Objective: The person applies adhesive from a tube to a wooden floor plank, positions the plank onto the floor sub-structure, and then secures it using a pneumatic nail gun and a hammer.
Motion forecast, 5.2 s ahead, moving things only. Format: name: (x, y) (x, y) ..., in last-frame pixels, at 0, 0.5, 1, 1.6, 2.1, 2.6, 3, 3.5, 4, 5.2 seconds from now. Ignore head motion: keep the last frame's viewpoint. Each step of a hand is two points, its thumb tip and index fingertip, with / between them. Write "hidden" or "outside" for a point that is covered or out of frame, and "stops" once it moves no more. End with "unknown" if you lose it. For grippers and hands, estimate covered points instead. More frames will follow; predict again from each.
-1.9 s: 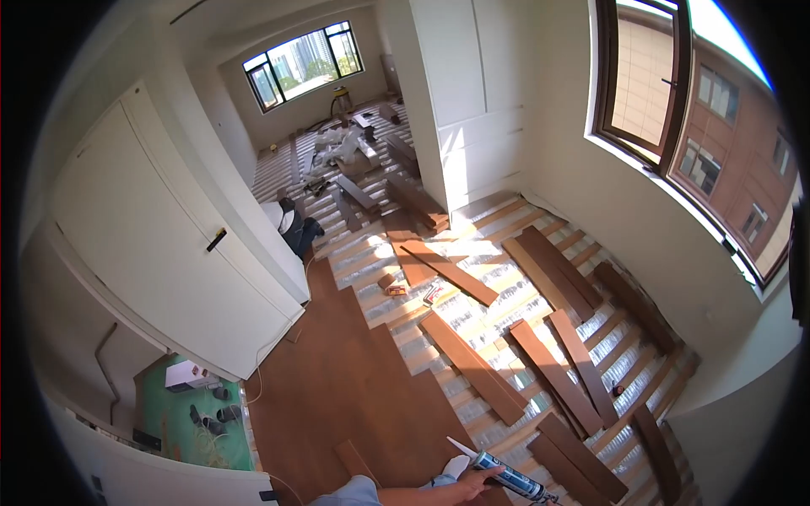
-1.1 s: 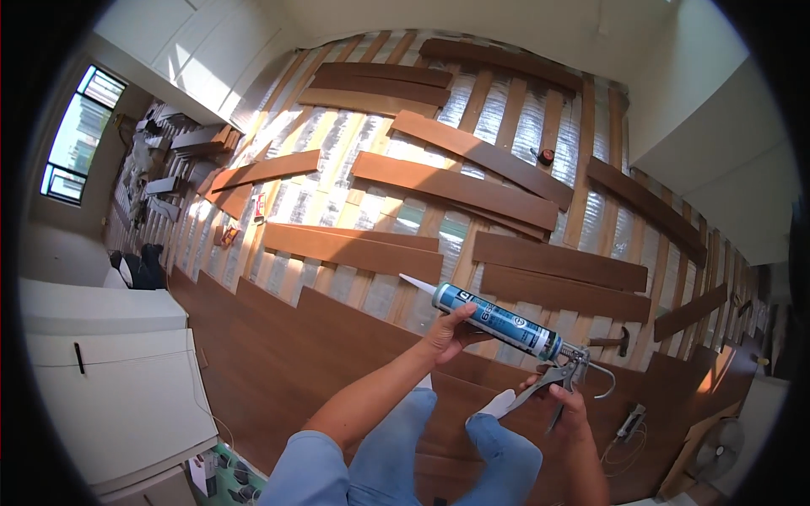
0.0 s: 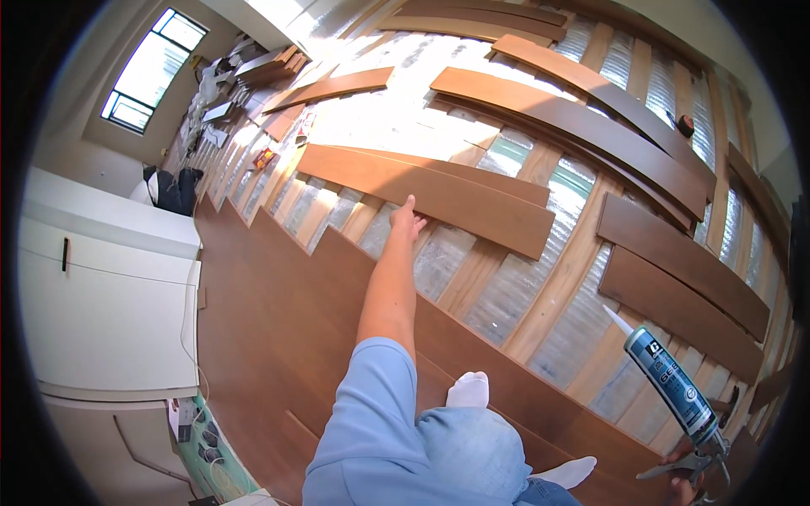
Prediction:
caulking gun with blue adhesive tube: (677, 395) (724, 377) hidden (747, 444) (725, 461) (667, 425) (625, 398) (578, 358) (550, 314) (565, 324)
brown wooden floor plank: (428, 196) (426, 193) (501, 275) (553, 351) (583, 350) stops
left hand: (411, 193)/(415, 200) (399, 181)/(403, 184) (470, 282)/(481, 271) (579, 378)/(579, 373) (605, 391)/(599, 407) (622, 384)/(635, 372) (567, 356)/(576, 351) (508, 327)/(520, 322) (483, 309)/(495, 301) (524, 417)/(527, 415)
right hand: (680, 479)/(692, 445) (701, 467)/(716, 429) unknown

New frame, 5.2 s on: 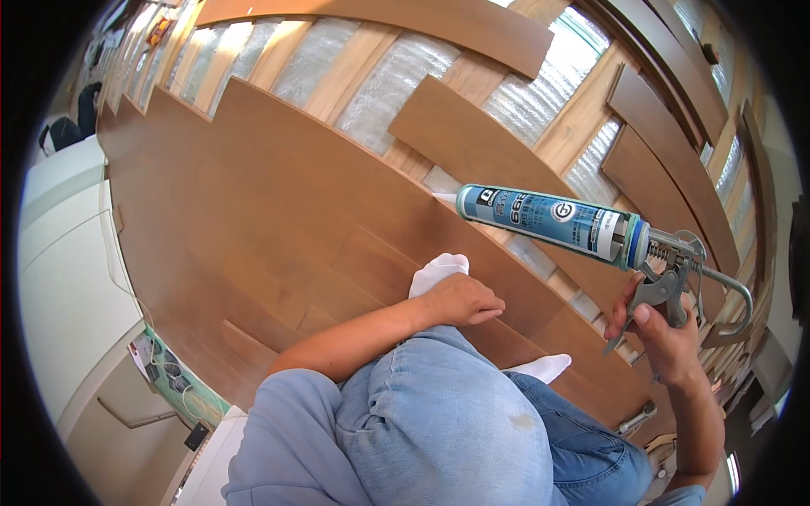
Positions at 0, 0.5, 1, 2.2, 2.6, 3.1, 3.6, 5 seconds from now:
caulking gun with blue adhesive tube: (585, 228) (650, 346) (670, 393) (642, 417) (642, 431) (643, 420) (628, 431) (751, 213)
brown wooden floor plank: (532, 180) (532, 180) (532, 180) (532, 180) (532, 180) (532, 180) (532, 180) (622, 273)
left hand: (497, 314)/(500, 310) (482, 301)/(486, 299) (474, 286)/(478, 285) (495, 287)/(493, 284) (473, 283)/(475, 282) (468, 277)/(471, 278) (468, 281)/(472, 281) (555, 209)/(566, 199)
right hand: (643, 309)/(627, 289) (675, 396)/(665, 390) (682, 430)/(674, 428) (636, 469)/(636, 457) (620, 466)/(622, 454) (620, 454)/(621, 444) (608, 465)/(607, 455) (729, 192)/(734, 209)

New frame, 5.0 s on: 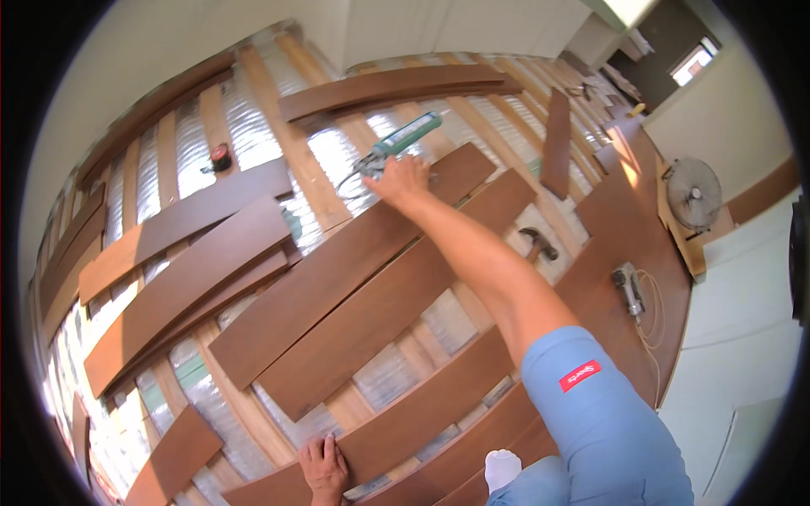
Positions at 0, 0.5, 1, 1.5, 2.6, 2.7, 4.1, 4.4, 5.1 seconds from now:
caulking gun with blue adhesive tube: (392, 145) (347, 183) (366, 178) stops
brown wooden floor plank: (399, 428) (409, 432) (392, 412) (407, 412) (415, 418) (417, 417) (406, 406) (414, 409) (399, 421)
claw hammer with wooden handle: (535, 249) (535, 249) (535, 249) (535, 249) (540, 253) (542, 254) (487, 288) stops
left hand: (337, 448)/(330, 436) (333, 451)/(329, 438) (324, 443)/(320, 428) (332, 459)/(321, 448) (329, 468)/(314, 465) (329, 469)/(314, 465) (318, 469)/(306, 464) (315, 470)/(303, 464) (328, 471)/(306, 460)
right hand: (367, 182)/(394, 168) (348, 208)/(358, 184) (446, 372)/(447, 357) (469, 363)/(473, 357) (531, 246)/(532, 249) (533, 249)/(534, 252) (496, 292)/(493, 284) (531, 326)/(529, 306) (539, 377)/(553, 350)

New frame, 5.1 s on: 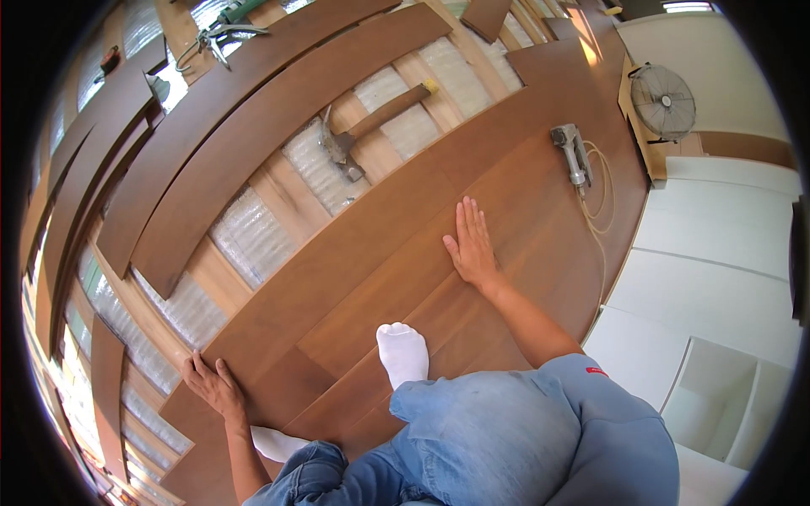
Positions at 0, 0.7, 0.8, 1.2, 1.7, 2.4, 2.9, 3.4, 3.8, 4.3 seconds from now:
silver pneumatic nail gun: (572, 154) (572, 154) (572, 154) (572, 154) (572, 154) (571, 148) (571, 143) (491, 160) (130, 420) (152, 463)
left hand: (217, 361)/(195, 351) (267, 362)/(224, 350) (276, 364)/(234, 351) (304, 398)/(268, 373) (228, 419)/(201, 409) (232, 453)/(218, 447) (251, 495)/(246, 495) (238, 489)/(232, 492) (216, 498)/outside (214, 496)/(215, 504)
right hand: (444, 236)/(461, 202) (402, 212)/(408, 177) (403, 211)/(409, 176) (414, 242)/(421, 208) (458, 203)/(471, 172) (569, 170)/(588, 154) (567, 159)/(578, 145) (510, 162)/(514, 118) (139, 422)/(141, 384) (159, 459)/(159, 452)

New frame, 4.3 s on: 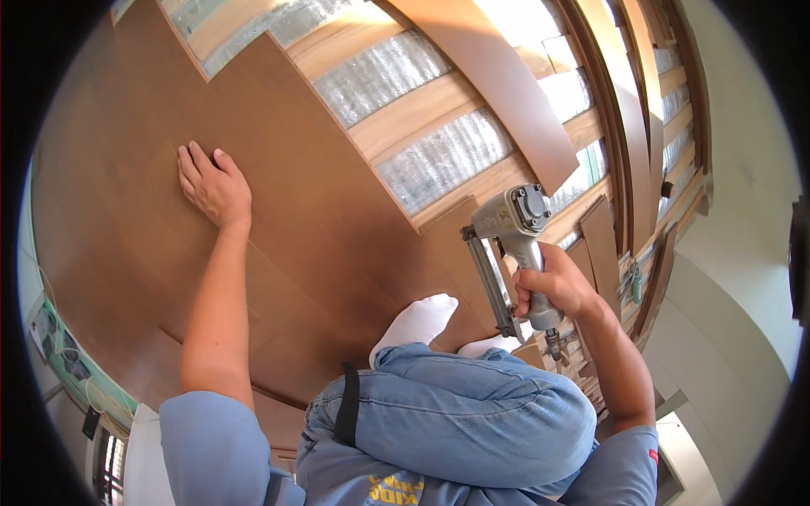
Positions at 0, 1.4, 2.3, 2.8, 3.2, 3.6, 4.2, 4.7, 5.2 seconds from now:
silver pneumatic nail gun: (513, 253) (498, 215) (527, 241) (537, 248) (548, 294) (553, 300) (555, 319) (559, 337) (558, 345)
left hand: (217, 147)/(193, 138) (217, 149)/(192, 139) (205, 153)/(182, 143) (202, 151)/(179, 142) (197, 150)/(175, 142) (192, 147)/(171, 140) (186, 141)/(166, 133) (211, 136)/(194, 128) (507, 247)/(525, 239)
right hand: (520, 278)/(520, 278) (513, 231)/(513, 235) (530, 244)/(513, 232) (528, 249)/(518, 247) (541, 294)/(532, 290) (540, 298)/(537, 304) (544, 317)/(544, 326) (549, 334)/(544, 337) (549, 341)/(545, 341)

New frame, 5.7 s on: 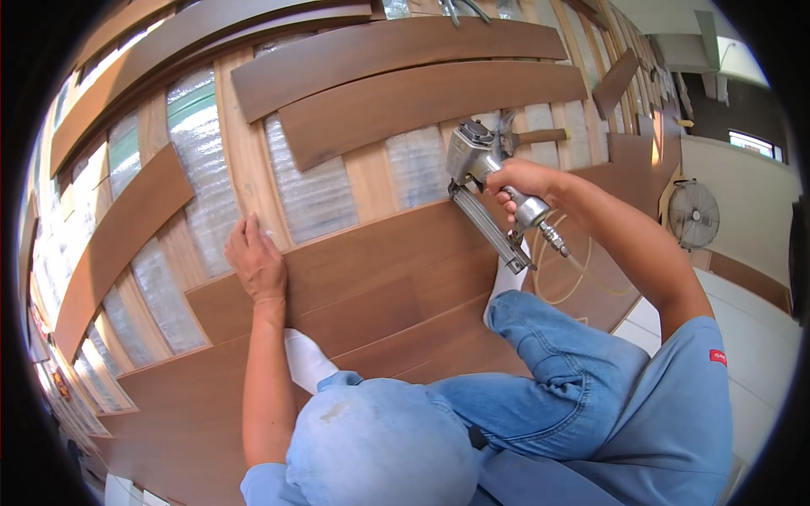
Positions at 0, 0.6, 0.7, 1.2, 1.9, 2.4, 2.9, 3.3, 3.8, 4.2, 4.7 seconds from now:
silver pneumatic nail gun: (492, 187) (544, 174) (545, 173) (576, 165) (584, 163) (604, 173) (608, 239) (603, 249) (599, 247) (612, 242) (612, 242)
left hand: (260, 236)/(253, 213) (240, 240)/(234, 218) (238, 242)/(232, 220) (231, 247)/(223, 220) (227, 249)/(219, 223) (226, 248)/(218, 222) (222, 246)/(211, 220) (230, 242)/(210, 226) (224, 244)/(218, 232) (249, 245)/(220, 232) (430, 140)/(405, 103)
right hand: (490, 189)/(496, 192) (520, 185)/(530, 190) (521, 187)/(531, 192) (562, 177)/(564, 181) (570, 176)/(566, 179) (591, 197)/(595, 175) (593, 247)/(613, 242) (583, 253)/(602, 255) (580, 253)/(598, 253) (574, 182)/(583, 168) (524, 124)/(522, 100)

